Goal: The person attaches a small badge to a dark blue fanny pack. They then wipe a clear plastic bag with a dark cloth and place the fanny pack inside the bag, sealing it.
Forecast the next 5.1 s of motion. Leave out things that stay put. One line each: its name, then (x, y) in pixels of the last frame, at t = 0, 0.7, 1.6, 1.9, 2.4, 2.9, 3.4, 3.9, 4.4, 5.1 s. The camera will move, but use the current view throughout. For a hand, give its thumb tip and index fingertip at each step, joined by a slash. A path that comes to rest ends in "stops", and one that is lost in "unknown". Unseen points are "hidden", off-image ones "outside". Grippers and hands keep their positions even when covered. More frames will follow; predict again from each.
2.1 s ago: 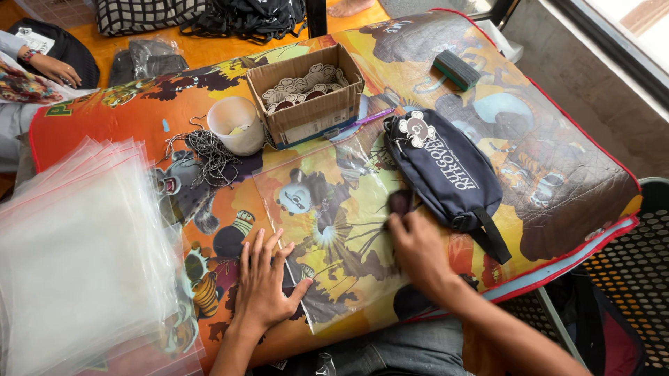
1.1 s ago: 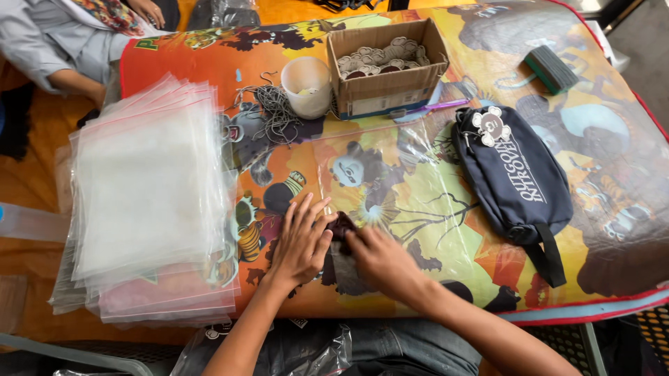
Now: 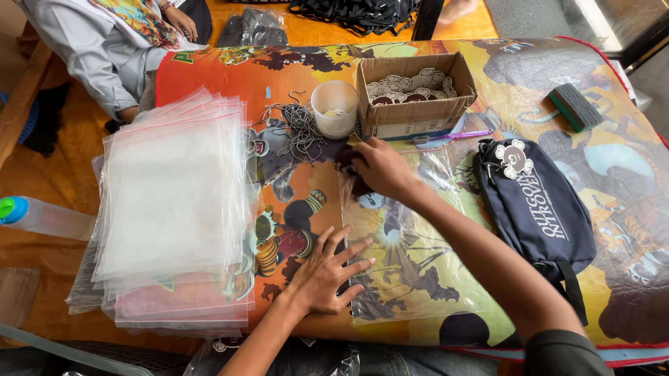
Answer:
clear plastic zip bag: (410, 232) (400, 195) (412, 232) (417, 232) (419, 230) (420, 233) (410, 234) (415, 244) stops
dark cloth: (352, 169) (547, 234) (447, 234) (430, 223) (362, 257) (385, 270) (344, 157) (368, 192) (379, 207) (436, 188)
left hand: (364, 289)/(374, 263) (351, 219)/(355, 216) (371, 258)/(374, 226) (367, 244)/(374, 223) (351, 236)/(363, 215) (359, 272)/(351, 216) (371, 294)/(360, 233) (368, 279)/(361, 245) stops
right hand: (356, 159)/(355, 153) (555, 208)/(547, 202) (438, 258)/(441, 218) (437, 234)/(429, 210) (367, 282)/(351, 272) (396, 272)/(377, 253) (354, 157)/(351, 148) (377, 204)/(374, 190) (383, 228)/(373, 220) (429, 200)/(433, 190)

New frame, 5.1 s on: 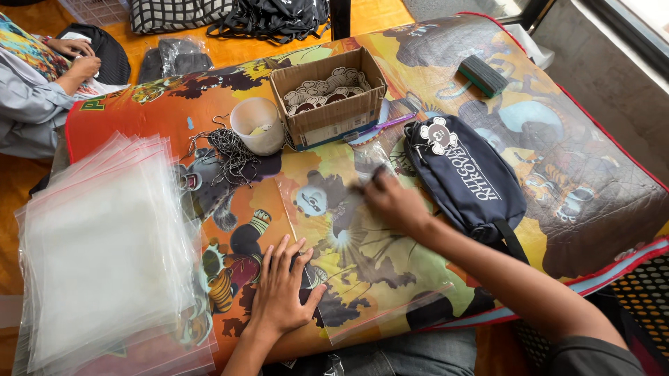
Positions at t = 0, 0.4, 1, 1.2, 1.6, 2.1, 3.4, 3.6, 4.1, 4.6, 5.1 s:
clear plastic zip bag: (361, 242) (359, 243) (358, 244) (356, 242) (355, 243) (358, 240) (351, 234) (353, 237) (344, 243) (365, 230) (365, 230)
dark cloth: (371, 180) (348, 261) (410, 252) (437, 249) (413, 260) (331, 261) (327, 174) (348, 170) (302, 176) (141, 259) (141, 259)
left hand: (324, 285)/(312, 252) (324, 286)/(312, 251) (324, 287)/(313, 253) (323, 286)/(313, 253) (324, 286)/(312, 254) (304, 273)/(311, 252) (326, 302)/(312, 251) (326, 303)/(312, 252) (320, 304)/(305, 254) (325, 301)/(322, 259) (365, 272)/(361, 239)
right hand: (367, 192)/(369, 182) (353, 285)/(335, 272) (408, 266)/(407, 255) (429, 272)/(425, 256) (417, 277)/(413, 264) (333, 285)/(322, 278) (315, 178)/(318, 185) (332, 178)/(346, 173) (302, 183)/(309, 186) (364, 195)/(355, 173) (480, 188)/(515, 182)

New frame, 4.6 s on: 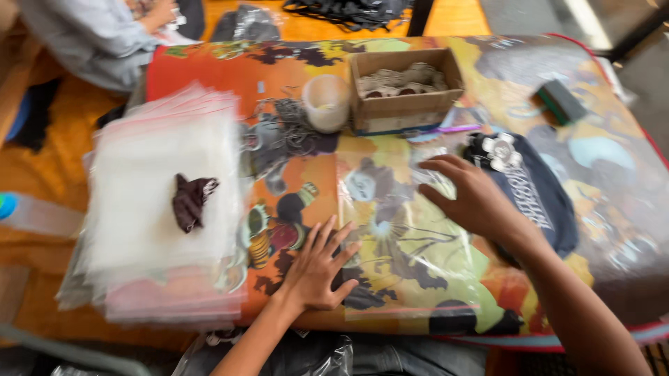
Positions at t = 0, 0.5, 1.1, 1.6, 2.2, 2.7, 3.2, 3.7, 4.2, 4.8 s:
dark blue fanny pack: (528, 193) (515, 200) (520, 242) (480, 278) (437, 251) (507, 284) (497, 315) (481, 314) (440, 250) (431, 239)
clear plastic zip bag: (406, 235) (406, 235) (406, 235) (406, 235) (406, 235) (410, 224) (409, 220) (434, 211) (446, 211) (428, 214)
left hand: (356, 283)/(362, 243) (402, 265)/(405, 233) (473, 216)/(482, 228) (459, 225)/(440, 241) (439, 238)/(435, 235) (416, 303)/(413, 289) (413, 284)/(409, 286) (429, 269)/(427, 271) (460, 272)/(457, 275) (413, 320)/(407, 270)
right hand: (423, 190)/(419, 167) (534, 212)/(571, 215) (553, 258)/(558, 238) (517, 304)/(528, 261) (428, 301)/(464, 262) (534, 330)/(543, 292) (535, 364)/(533, 321) (509, 353)/(511, 308) (442, 272)/(483, 225) (417, 329)/(429, 272)

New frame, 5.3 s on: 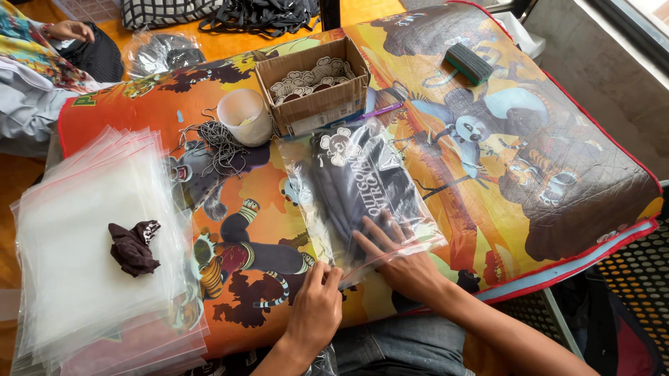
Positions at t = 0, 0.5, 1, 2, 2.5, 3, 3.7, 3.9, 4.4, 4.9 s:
clear plastic zip bag: (359, 198) (355, 200) (355, 195) (350, 187) (349, 196) (339, 200) (329, 200) (329, 200) (340, 201) (347, 195)
left hand: (333, 288)/(340, 277) (318, 294)/(325, 275) (354, 264)/(352, 261) (361, 245)/(350, 241) (335, 269)/(338, 258) (333, 272)/(327, 256) (329, 272)/(324, 259) (330, 272)/(324, 259) (333, 273)/(326, 262) (352, 274)/(348, 258)
right hand: (375, 256)/(356, 234) (363, 299)/(369, 240) (390, 281)/(378, 266) (373, 263)/(370, 255) (353, 281)/(361, 232) (272, 163)/(278, 165) (250, 120)/(254, 124) (242, 122)/(248, 111) (219, 90)/(235, 102) (404, 237)/(400, 221)

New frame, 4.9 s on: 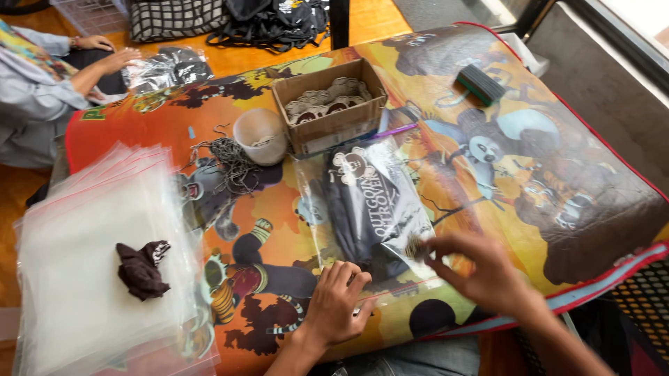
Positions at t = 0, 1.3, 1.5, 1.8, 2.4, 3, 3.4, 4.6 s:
small round badge: (416, 249) (384, 215) (380, 211) (380, 211) hidden hidden hidden hidden
left hand: (371, 299)/(368, 282) (376, 286)/(373, 284) (375, 288)/(384, 281) (380, 279)/(377, 275) (380, 281)/(375, 274) (379, 282)/(375, 272) (380, 282)/(375, 273) (345, 299)/(360, 285)
right hand: (429, 263)/(425, 247) (385, 272)/(393, 242) (390, 280)/(399, 245) (406, 315)/(405, 290) (461, 277)/(458, 277) (459, 275)/(461, 278) (451, 274)/(452, 277) (446, 277)/(446, 280)

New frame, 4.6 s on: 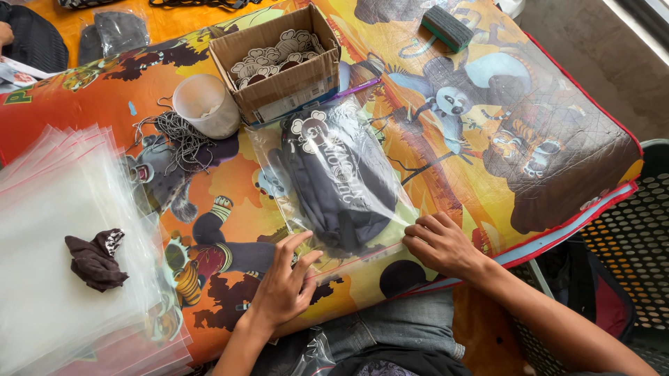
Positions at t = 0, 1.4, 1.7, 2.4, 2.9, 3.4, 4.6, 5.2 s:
right hand: (407, 238)/(408, 241) (388, 245)/(391, 245) (386, 244)/(386, 249) (378, 248)/(380, 249) (372, 248)/(375, 252) (368, 251)/(367, 254) (345, 262)/(349, 260) (341, 263)/(344, 262)

